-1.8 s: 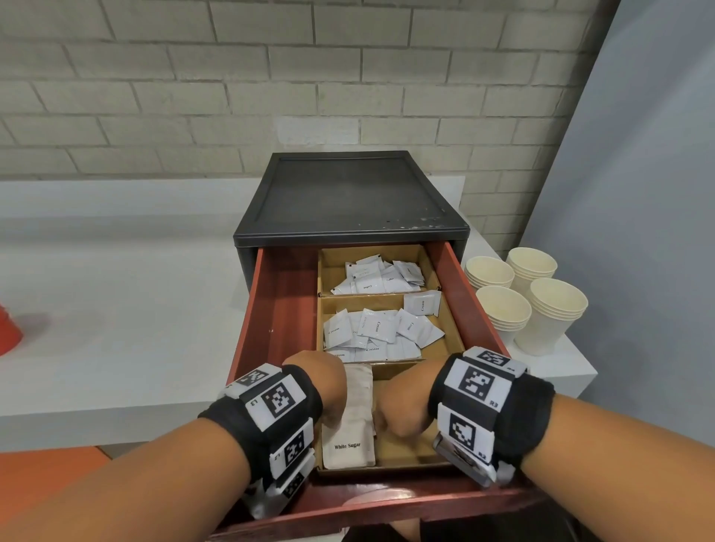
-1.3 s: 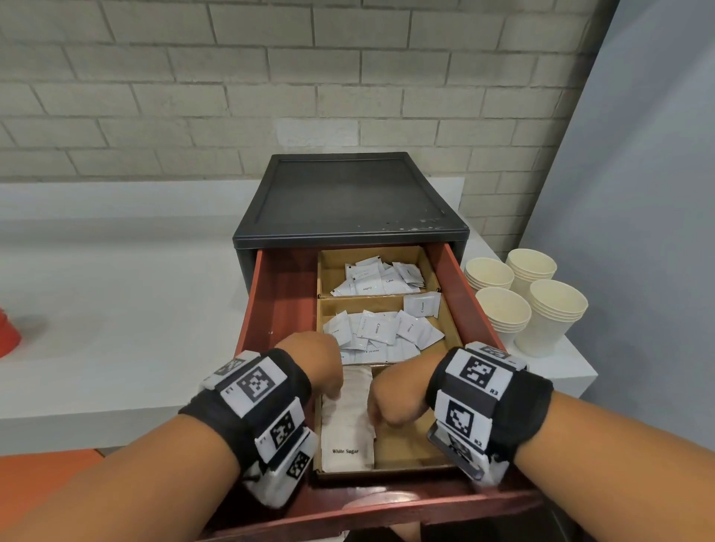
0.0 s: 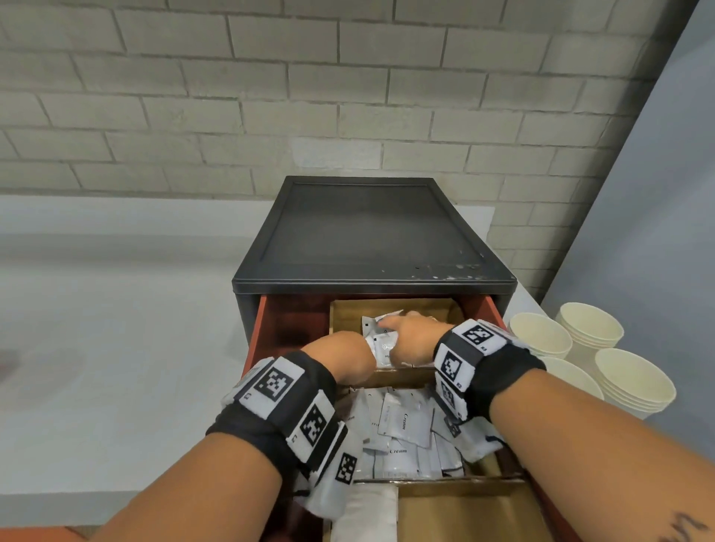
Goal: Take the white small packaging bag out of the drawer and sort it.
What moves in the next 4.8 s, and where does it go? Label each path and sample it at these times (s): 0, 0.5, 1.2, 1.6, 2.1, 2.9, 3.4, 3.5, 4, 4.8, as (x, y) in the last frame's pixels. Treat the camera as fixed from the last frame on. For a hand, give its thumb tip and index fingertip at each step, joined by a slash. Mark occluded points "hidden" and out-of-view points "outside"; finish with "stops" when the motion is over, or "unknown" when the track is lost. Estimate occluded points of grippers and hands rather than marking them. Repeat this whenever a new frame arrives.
bunch of small white packets: (381, 340) (365, 353) (395, 337) (397, 323) (412, 311) (387, 319) (388, 331) (387, 332) (374, 341) (385, 328)
single small white packet: hidden hidden hidden hidden hidden hidden hidden hidden (420, 343) (398, 337)
left hand: (354, 361)/(354, 367) (337, 342)/(335, 334) (357, 327)/(362, 314) (367, 315)/(374, 313) (375, 266)/(424, 302) (395, 297)/(404, 302) (391, 308)/(389, 307) (392, 310)/(390, 309) (380, 323)/(374, 325) (393, 315)/(390, 314)
right hand: (395, 359)/(379, 327) (366, 359)/(352, 343) (412, 347)/(403, 335) (399, 338)/(407, 335) (392, 313)/(392, 288) (379, 322)/(411, 290) (419, 375)/(432, 390) (425, 384)/(431, 393) (422, 337)/(421, 311) (402, 343)/(405, 313)

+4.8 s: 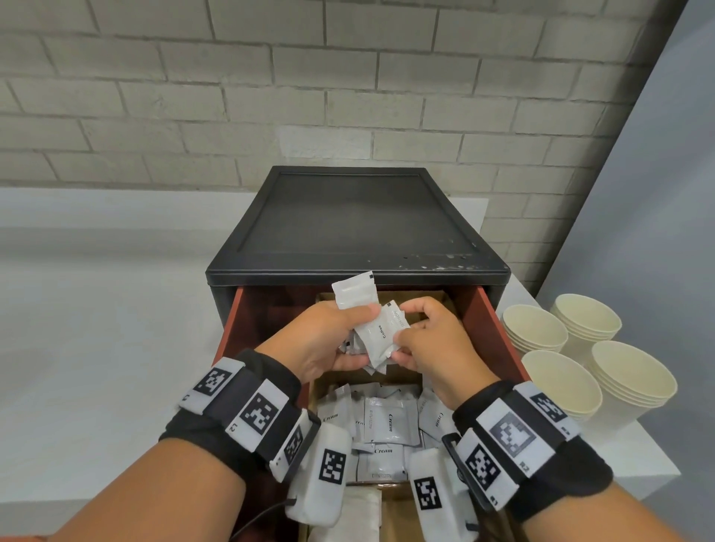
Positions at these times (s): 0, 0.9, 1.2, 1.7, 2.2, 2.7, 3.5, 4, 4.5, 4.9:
bunch of small white packets: (369, 321) (383, 324) (378, 322) (368, 299) (367, 279) (387, 294) (377, 296) (399, 307) (392, 297) (384, 300)
left hand: (378, 307)/(376, 306) (376, 321)/(381, 313) (371, 317)/(373, 309) (365, 291)/(366, 283) (364, 272)/(368, 259) (399, 304)/(407, 288) (373, 286)/(374, 279) (384, 284)/(411, 293) (383, 287)/(407, 291) (386, 297)/(403, 304)
right hand: (389, 337)/(391, 305) (395, 324)/(414, 313) (417, 303)/(411, 302) (414, 315)/(422, 327) (420, 279)/(402, 283) (393, 286)/(398, 278) (454, 282)/(462, 274) (425, 304)/(415, 279) (397, 306)/(409, 267) (366, 324)/(375, 262)

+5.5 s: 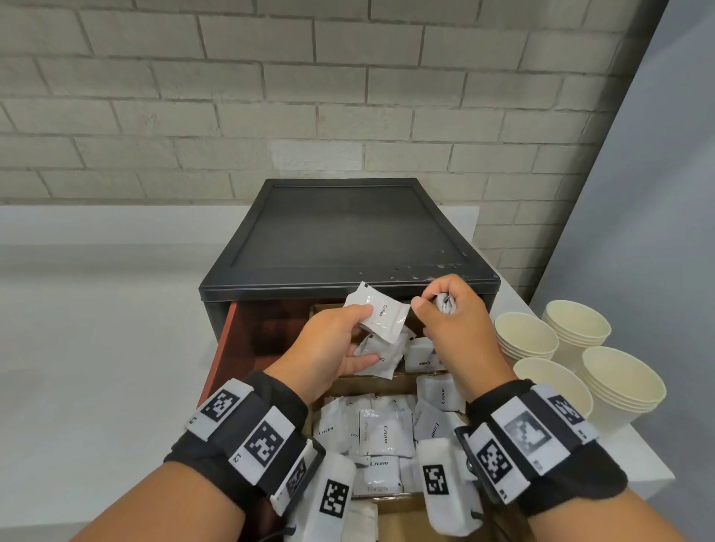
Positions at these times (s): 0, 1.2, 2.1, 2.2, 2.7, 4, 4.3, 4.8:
bunch of small white packets: (380, 324) (392, 314) (382, 318) (381, 317) (378, 315) (392, 338) (380, 344) (385, 333)
left hand: (371, 310)/(368, 310) (381, 308)/(389, 324) (378, 315)/(382, 299) (379, 314)/(381, 297) (364, 296)/(367, 305) (380, 340)/(383, 335) (376, 342)/(390, 333) (369, 318)/(386, 325)
right hand: (413, 293)/(419, 296) (384, 305)/(403, 258) (383, 326)/(387, 305) (382, 334)/(380, 310) (409, 314)/(406, 290) (402, 317)/(398, 284) (345, 385)/(347, 302) (361, 358)/(361, 296)

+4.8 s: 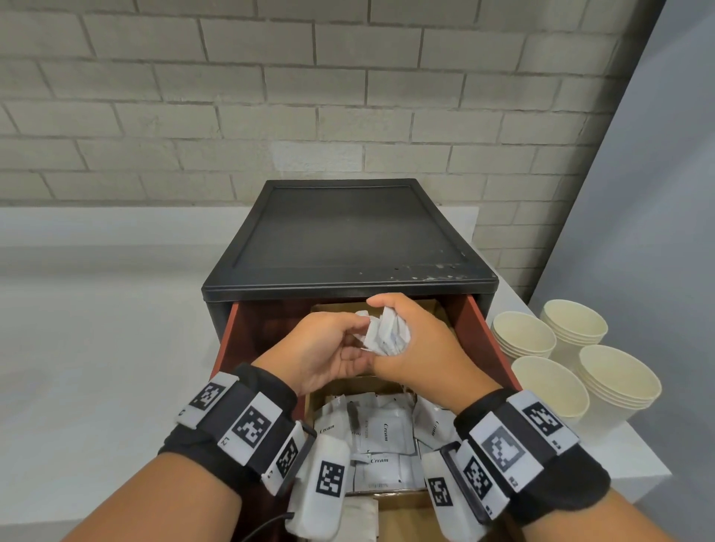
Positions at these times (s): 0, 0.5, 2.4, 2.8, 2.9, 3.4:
bunch of small white packets: (385, 332) (390, 325) (348, 344) (347, 330) (345, 328) (332, 331)
left hand: (370, 317)/(386, 324) (382, 345)/(375, 297) unknown
right hand: (361, 356)/(361, 296) (410, 314)/(417, 280) (342, 348)/(333, 345) (338, 341)/(334, 332) (336, 337)/(336, 331) (324, 367)/(333, 356)

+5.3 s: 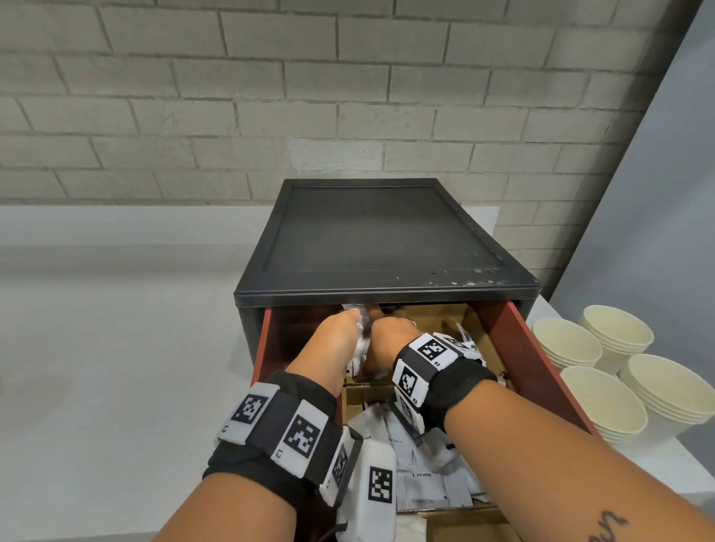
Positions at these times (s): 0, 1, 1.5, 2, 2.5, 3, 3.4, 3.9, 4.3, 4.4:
bunch of small white packets: (359, 339) (364, 342) (363, 339) (365, 344) (367, 345) (366, 346) (367, 346) (367, 316) stops
bunch of small white packets: (466, 344) (466, 344) (466, 344) (466, 344) (466, 344) (418, 339) (423, 348) (429, 343) (416, 355) (413, 354)
left hand: (357, 318)/(358, 337) (356, 306)/(350, 326) (354, 308)/(343, 331) (362, 309)/(349, 325) (373, 318)/(348, 322) (373, 313)/(345, 321) (377, 319)/(354, 321) (391, 330)/(382, 330) (428, 323)/(413, 327) (418, 333)/(399, 323)
right hand: (370, 364)/(378, 349) (381, 364)/(388, 359) (366, 365)/(374, 350) (444, 359)/(450, 332) (422, 368)/(447, 345) (364, 361)/(414, 350) (419, 364)/(433, 355) (418, 345)/(423, 336) (398, 368)/(387, 343) (397, 368)/(391, 342)

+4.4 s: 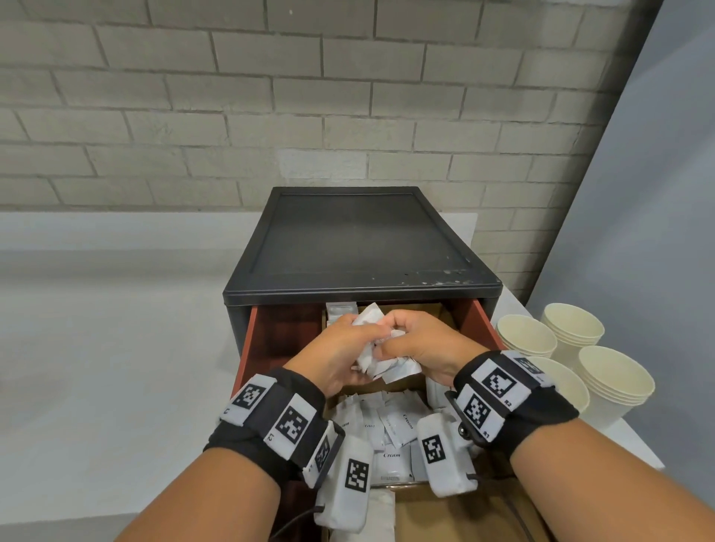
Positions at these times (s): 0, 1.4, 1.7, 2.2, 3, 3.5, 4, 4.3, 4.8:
bunch of small white packets: (383, 345) (385, 351) (382, 349) (385, 350) (383, 342) (383, 365) (385, 360) stops
left hand: (390, 328)/(375, 320) (370, 355)/(380, 332) (370, 346)/(382, 320) (374, 334)/(385, 332) (359, 338)/(370, 328) (377, 356)/(381, 346) (368, 334)/(378, 342) (377, 336)/(383, 341) (377, 331)/(381, 330)
right hand: (372, 360)/(367, 336) (387, 357)/(379, 325) (380, 351)/(382, 336) (385, 332)/(377, 332) (388, 335)/(386, 339) (383, 364)/(385, 356) (381, 329)/(386, 307) (391, 306)/(385, 311) (382, 334)/(381, 325)

